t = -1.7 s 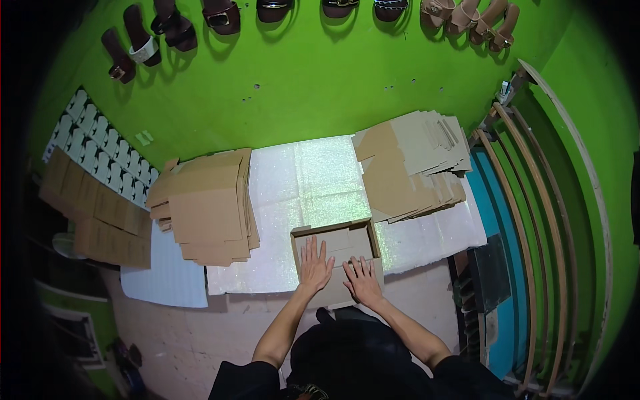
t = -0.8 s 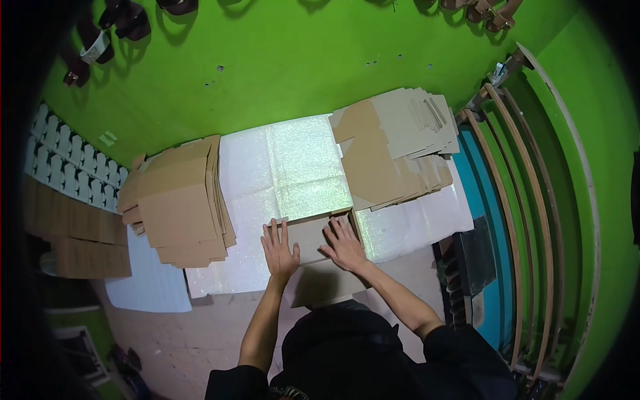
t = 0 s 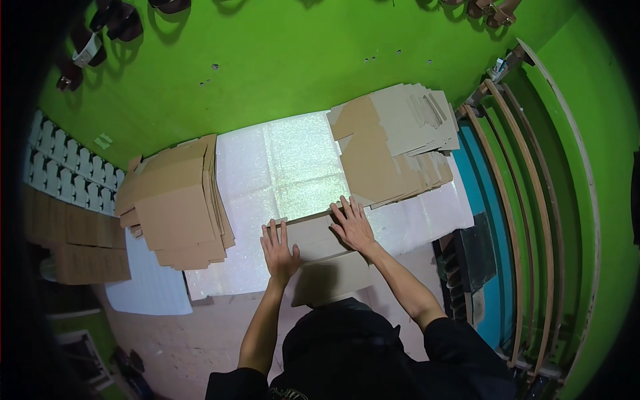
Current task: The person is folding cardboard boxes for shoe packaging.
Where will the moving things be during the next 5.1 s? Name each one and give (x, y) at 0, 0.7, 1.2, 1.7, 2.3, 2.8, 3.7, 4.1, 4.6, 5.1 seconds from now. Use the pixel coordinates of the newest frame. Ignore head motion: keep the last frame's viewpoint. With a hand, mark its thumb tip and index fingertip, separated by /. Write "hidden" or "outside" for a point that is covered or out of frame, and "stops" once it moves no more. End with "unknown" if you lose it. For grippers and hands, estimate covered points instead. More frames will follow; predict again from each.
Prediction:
left hand: (294, 247)/(282, 222) (291, 245)/(283, 221) (287, 239)/(270, 218) (276, 250)/(262, 240) (289, 249)/(270, 230) (287, 236)/(267, 218) (285, 237)/(271, 223) (271, 251)/(252, 238) (314, 315)/(308, 301) (309, 285)/(306, 283)
right hand: (333, 226)/(333, 204) (332, 229)/(332, 209) (337, 225)/(343, 201) (352, 230)/(362, 212) (343, 226)/(354, 206) (337, 226)/(348, 204) (338, 226)/(347, 210) (339, 292)/(340, 282) (342, 301)/(343, 297) (339, 286)/(335, 273)

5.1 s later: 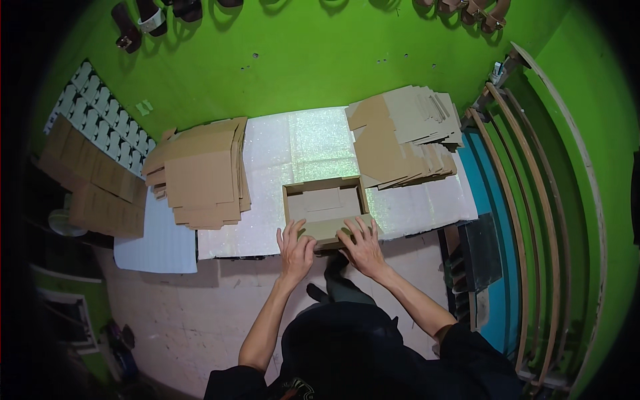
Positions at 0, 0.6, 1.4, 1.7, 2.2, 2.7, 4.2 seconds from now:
brown cardboard shoe box: (326, 212) (324, 200) (324, 211) (324, 211) (326, 210) (322, 208) (306, 216)
left hand: (313, 243)/(311, 242) (312, 202)/(304, 186) (312, 201)/(307, 193) (312, 201)/(307, 190) (327, 238)/(321, 203) (298, 215)/(285, 191) (295, 243)/(292, 211)
right hand: (342, 249)/(339, 235) (331, 195)/(334, 180) (331, 197)/(334, 187) (332, 194)/(333, 185) (335, 197)/(337, 188) (334, 224)/(348, 211) (320, 244)/(319, 216)

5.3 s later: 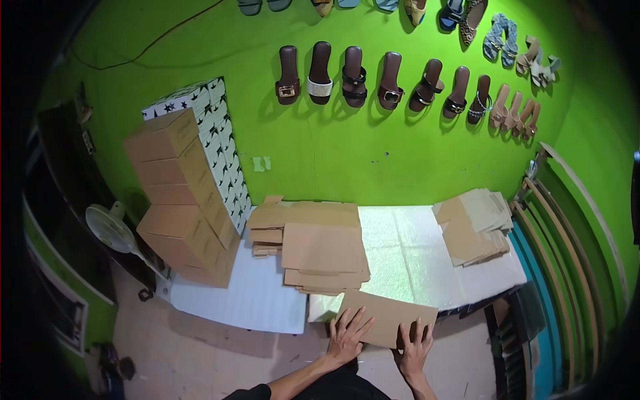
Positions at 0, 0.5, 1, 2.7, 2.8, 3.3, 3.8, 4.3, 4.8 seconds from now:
brown cardboard shoe box: (385, 320) (319, 361) (182, 315) (167, 210) stops
left hand: (359, 342)/(374, 319) (289, 380)/(302, 362) (171, 340)/(164, 318) (159, 234)/(155, 206) (160, 232)/(157, 205) (153, 240)/(146, 207) (155, 308)/(147, 277) (198, 375)/(193, 347) outside/(318, 377)
right hand: (394, 349)/(402, 326) (327, 391)/(333, 372) (206, 343)/(189, 322) (162, 233)/(165, 207) (164, 232)/(166, 205) (154, 235)/(157, 208) (167, 305)/(168, 280) (208, 367)/(214, 346) outside/(353, 399)

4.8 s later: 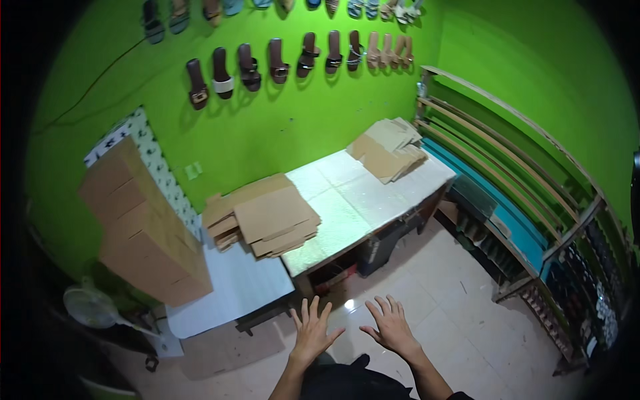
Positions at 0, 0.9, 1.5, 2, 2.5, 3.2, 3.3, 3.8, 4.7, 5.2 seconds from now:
brown cardboard box blank: (383, 157) (383, 157) (383, 157) (388, 159) (383, 166) (376, 176) (375, 182) (364, 180) (359, 197) (361, 193)
left hand: (344, 331)/(329, 305) (395, 219)/(385, 204) (403, 187)/(393, 181) (412, 182)/(390, 173) (402, 197)/(389, 185) (355, 219)/(345, 221) (352, 217)/(344, 220) (335, 200)/(334, 202) (339, 216)/(337, 218) (339, 212)/(334, 218)
right hand: (361, 329)/(368, 303) (418, 214)/(419, 199) (412, 168)/(408, 160) (420, 172)/(414, 162) (406, 179)/(398, 170) (390, 184)/(391, 184) (392, 187)/(393, 187) (384, 189)/(383, 181) (375, 179)/(373, 173) (388, 179)/(390, 174)

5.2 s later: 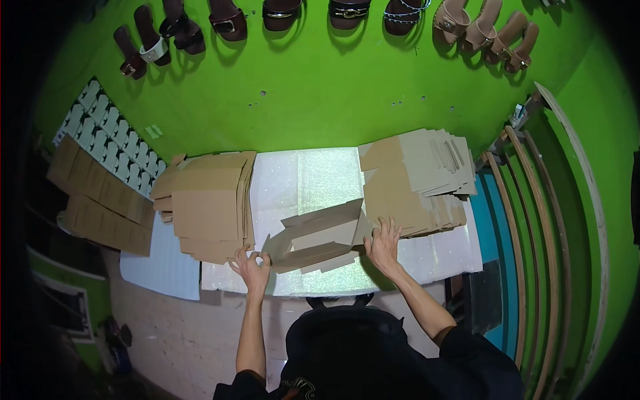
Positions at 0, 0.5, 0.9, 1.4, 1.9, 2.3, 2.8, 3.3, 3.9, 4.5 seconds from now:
brown cardboard box blank: (318, 239) (316, 219) (316, 225) (322, 244) (324, 240) (321, 239) (323, 241) (320, 247) (323, 247) (327, 248)
left hand: (267, 256)/(260, 257) (268, 228)/(267, 227) (270, 240)/(268, 241) (275, 270)/(270, 267) (267, 267)/(257, 263) (284, 266)/(272, 266) (295, 270)/(282, 265) (309, 286)/(290, 262) (292, 268)/(286, 267) (284, 263)/(271, 254)
right hand: (367, 240)/(376, 232) (373, 231)/(376, 228) (371, 240)/(376, 239) (383, 262)/(387, 258) (377, 256)/(386, 253) (360, 259)/(367, 258) (351, 266)/(364, 262) (347, 285)/(366, 259) (361, 258)/(368, 257) (365, 250)/(381, 243)

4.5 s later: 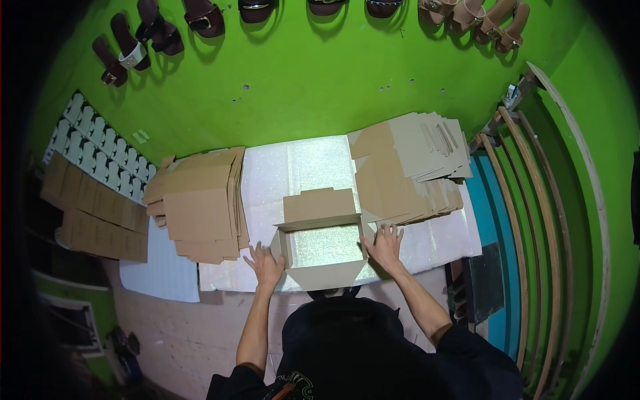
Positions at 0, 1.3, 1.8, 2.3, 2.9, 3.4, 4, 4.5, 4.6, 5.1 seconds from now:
left hand: (280, 259)/(266, 250) (283, 263)/(284, 241) (273, 265)/(256, 258) (291, 266)/(281, 249) (306, 263)/(298, 253) (293, 259)/(282, 242) (314, 248)/(307, 221) stops
right hand: (361, 239)/(377, 231) (358, 250)/(354, 230) (365, 240)/(383, 226) (355, 238)/(371, 224) (353, 239)/(370, 226) (363, 241)/(383, 227) (377, 247)/(390, 240) (339, 257)/(342, 240) (339, 256)/(342, 242) (347, 254)/(355, 233)

